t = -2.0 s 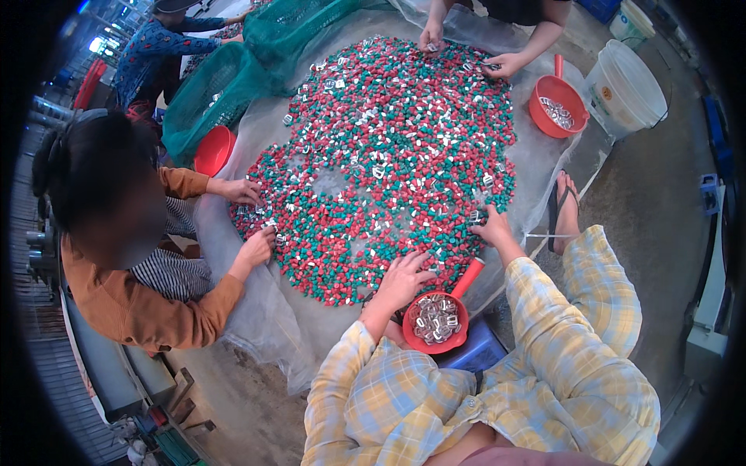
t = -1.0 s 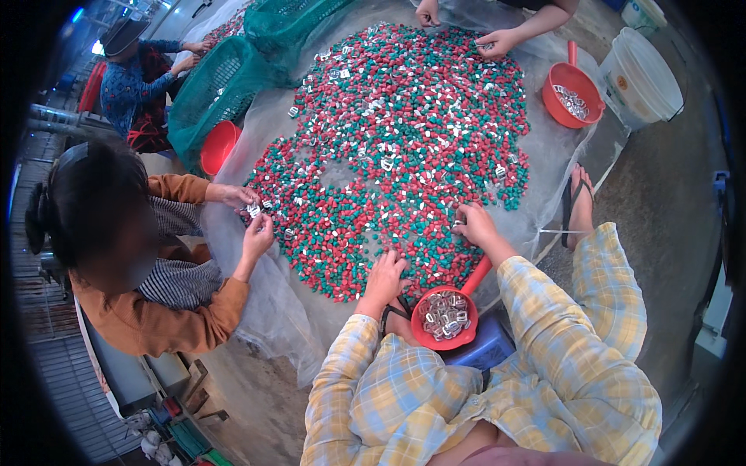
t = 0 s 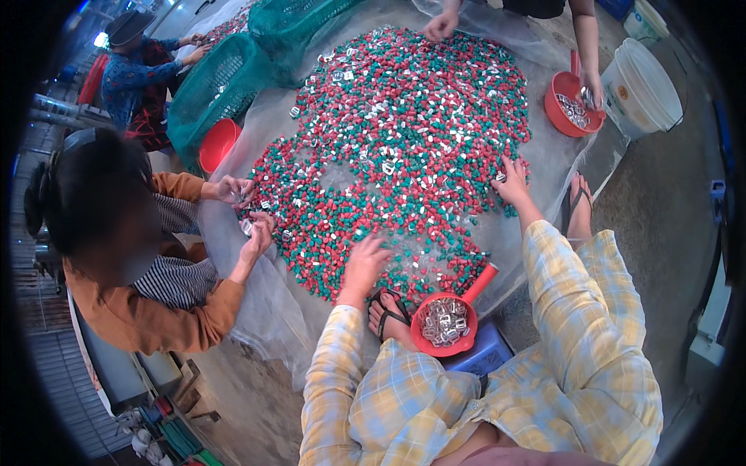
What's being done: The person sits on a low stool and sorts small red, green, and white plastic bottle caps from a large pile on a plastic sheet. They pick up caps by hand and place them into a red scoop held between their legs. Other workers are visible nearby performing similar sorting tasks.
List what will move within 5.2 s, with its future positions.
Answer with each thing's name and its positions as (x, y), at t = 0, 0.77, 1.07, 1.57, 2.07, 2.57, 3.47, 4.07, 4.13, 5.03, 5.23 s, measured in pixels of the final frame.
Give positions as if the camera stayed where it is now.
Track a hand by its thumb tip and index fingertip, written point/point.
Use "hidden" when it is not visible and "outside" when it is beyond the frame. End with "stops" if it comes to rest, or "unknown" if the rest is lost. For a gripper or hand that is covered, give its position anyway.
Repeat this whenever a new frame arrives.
red plastic scoop with handle: (444, 324) (444, 324) (444, 324) (444, 324) (444, 324) (444, 324) (447, 322) (469, 160) (473, 156) (484, 184) (485, 183)
left hand: (386, 263)/(389, 253) (378, 254)/(378, 247) (408, 268)/(406, 259) (401, 263)/(397, 258) (441, 280)/(439, 278) (401, 247)/(407, 247) (417, 286)/(417, 275) (462, 284)/(469, 270) (474, 292)/(485, 281) (390, 253)/(388, 231) (422, 307)/(425, 297)
right hand: (494, 183)/(505, 157) (454, 219)/(454, 212) (437, 259)/(431, 242) (426, 252)/(428, 243) (471, 230)/(472, 227) (473, 232)/(478, 227) (479, 298)/(476, 280) (517, 206)/(523, 203) (520, 201)/(526, 198) (532, 214)/(539, 211) (531, 211)/(538, 210)

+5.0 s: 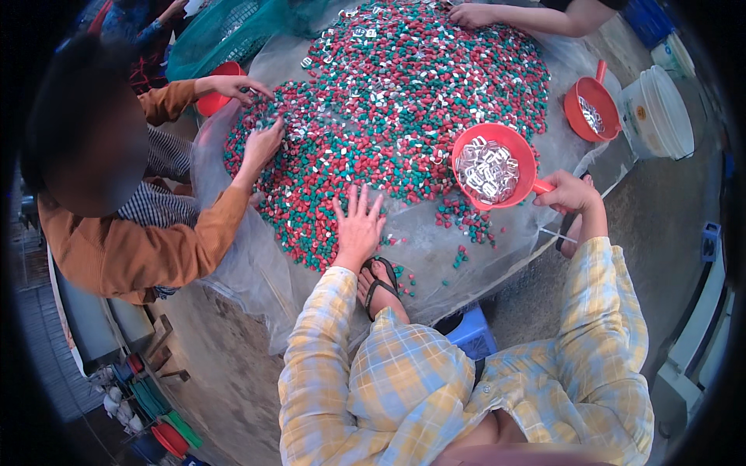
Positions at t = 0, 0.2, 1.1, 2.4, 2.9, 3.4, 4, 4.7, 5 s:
red plastic scoop with handle: (494, 165) (494, 164) (490, 181) (452, 210) (460, 201) (460, 236) (449, 283) stops
left hand: (384, 222)/(385, 198) (411, 282)/(414, 272) (449, 274)/(454, 271) (407, 297)/(415, 292) (411, 269)/(423, 254) (411, 277)/(415, 274) (440, 163)/(458, 152) (396, 243)/(396, 228) (389, 234)/(382, 234)
right hand: (537, 203)/(544, 203) (536, 201)/(544, 201) (534, 211)/(542, 210) (498, 231)/(507, 225) (506, 227)/(514, 222) (511, 241)/(515, 233) (478, 267)/(476, 243) (445, 206)/(440, 192) (433, 208)/(437, 205)

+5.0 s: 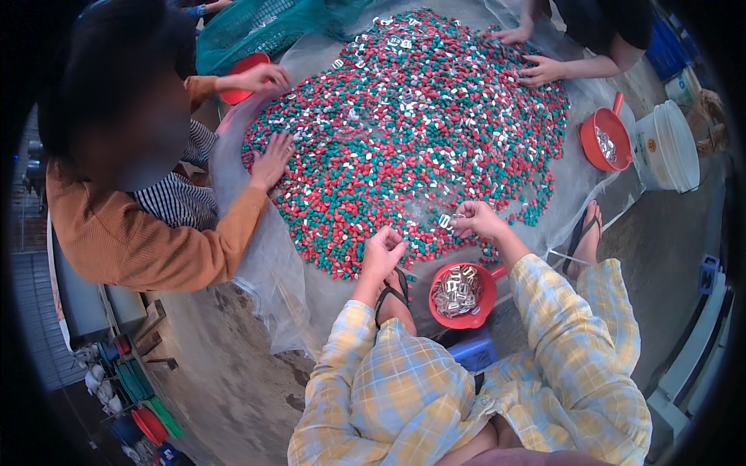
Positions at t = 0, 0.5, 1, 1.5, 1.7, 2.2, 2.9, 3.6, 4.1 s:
left hand: (406, 242)/(400, 241) (429, 232)/(426, 227) (416, 222)/(413, 225) (426, 238)/(424, 228) (412, 231)/(408, 228) (441, 262)/(447, 249) (393, 193)/(397, 175) (391, 254)/(385, 243) (384, 254)/(376, 247)
right hand: (451, 221)/(455, 218) (437, 224)/(433, 220) (431, 236)/(427, 224) (434, 226)/(431, 223) (430, 250)/(426, 249) (469, 260)/(465, 250) (424, 219)/(422, 185) (430, 236)/(429, 225) (439, 239)/(440, 223)

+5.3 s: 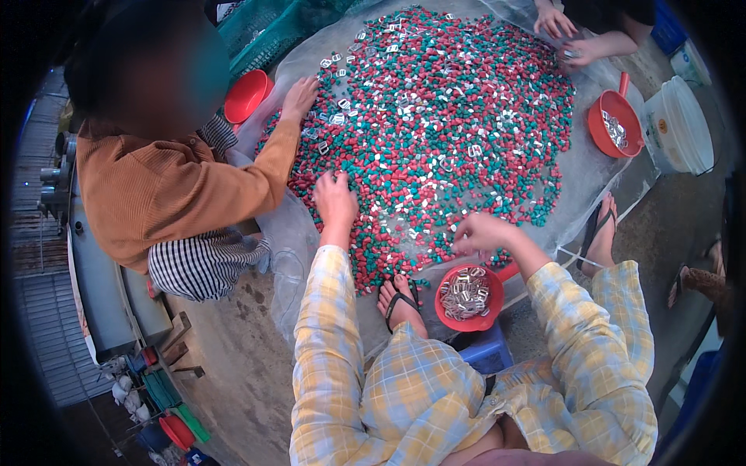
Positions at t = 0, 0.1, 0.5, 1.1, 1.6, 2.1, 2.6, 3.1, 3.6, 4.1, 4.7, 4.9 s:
silver metal buckle: (476, 150) (476, 150) (473, 151) (430, 255) (435, 234) (461, 283) hidden hidden hidden hidden hidden hidden
left hand: (352, 191)/(345, 177) (389, 192)/(384, 169) (402, 245)/(402, 232) (393, 230)/(391, 219) (405, 215)/(403, 197) (402, 226)/(406, 227) (428, 260)/(435, 254) (345, 212)/(346, 201) (407, 236)/(407, 219) (366, 222)/(367, 210) (431, 256)/(440, 242) (371, 217)/(371, 206)
right hand: (456, 251)/(457, 242) (463, 223)/(465, 209) (472, 164)/(470, 130) (444, 216)/(439, 205) (433, 241)/(436, 230) (449, 278)/(452, 272) (519, 170)/(535, 146) (450, 210)/(447, 201) (520, 170)/(534, 144) (453, 226)/(432, 206) (495, 200)/(499, 188) (493, 210)/(500, 199)

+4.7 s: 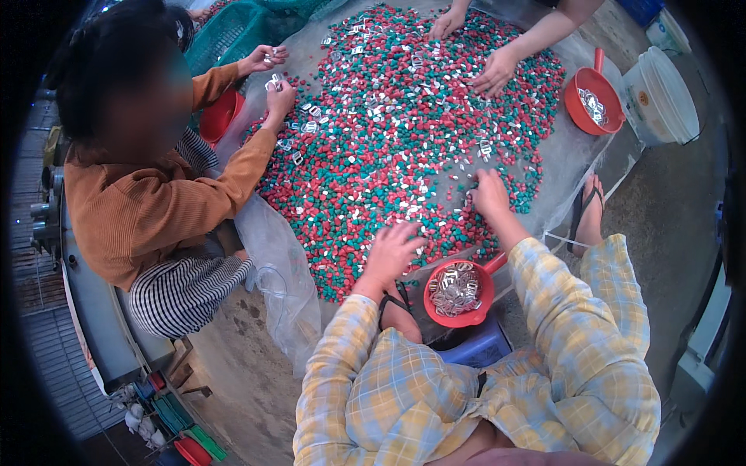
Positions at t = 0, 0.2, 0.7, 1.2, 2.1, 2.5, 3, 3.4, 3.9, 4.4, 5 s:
silver metal buckle: (485, 148) (485, 148) (489, 145) (469, 164) hidden hidden hidden hidden hidden hidden hidden
left hand: (415, 254)/(423, 240) (350, 222)/(350, 212) (376, 238)/(380, 224) (380, 235)/(378, 223) (421, 236)/(428, 228) (434, 231)/(441, 221) (403, 265)/(405, 255) (423, 230)/(423, 220) (355, 180)/(346, 176) (447, 154)/(445, 123) (384, 228)/(387, 217)
right hand: (475, 191)/(477, 179) (474, 201)/(480, 189) (486, 156)/(500, 152) (465, 174)/(480, 174) (460, 290)/(453, 276) (471, 198)/(480, 185) (475, 188)/(480, 180) (489, 186)/(498, 168) (502, 209)/(502, 175) (505, 201)/(501, 177) (477, 214)/(486, 198)

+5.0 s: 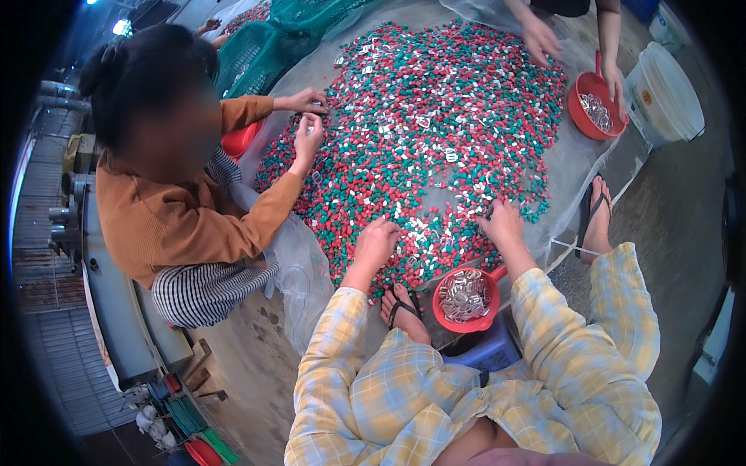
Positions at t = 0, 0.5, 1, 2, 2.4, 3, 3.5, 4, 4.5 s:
silver metal buckle: hidden hidden hidden (409, 227) (391, 224) hidden hidden hidden hidden
left hand: (397, 238)/(400, 227) (413, 266)/(402, 256) (409, 245)/(391, 254) (400, 230)/(396, 223) (387, 227)/(384, 220) (413, 260)/(407, 255) (453, 310)/(464, 296) (411, 246)/(412, 229) (409, 247)/(400, 246)
right hand: (487, 224)/(496, 208) (479, 216)/(485, 215) (453, 215)/(457, 198) (416, 227)/(416, 232) (418, 233)/(418, 237) (450, 220)/(449, 220) (450, 242)/(457, 235) (438, 236)/(441, 229) (440, 235)/(454, 228)

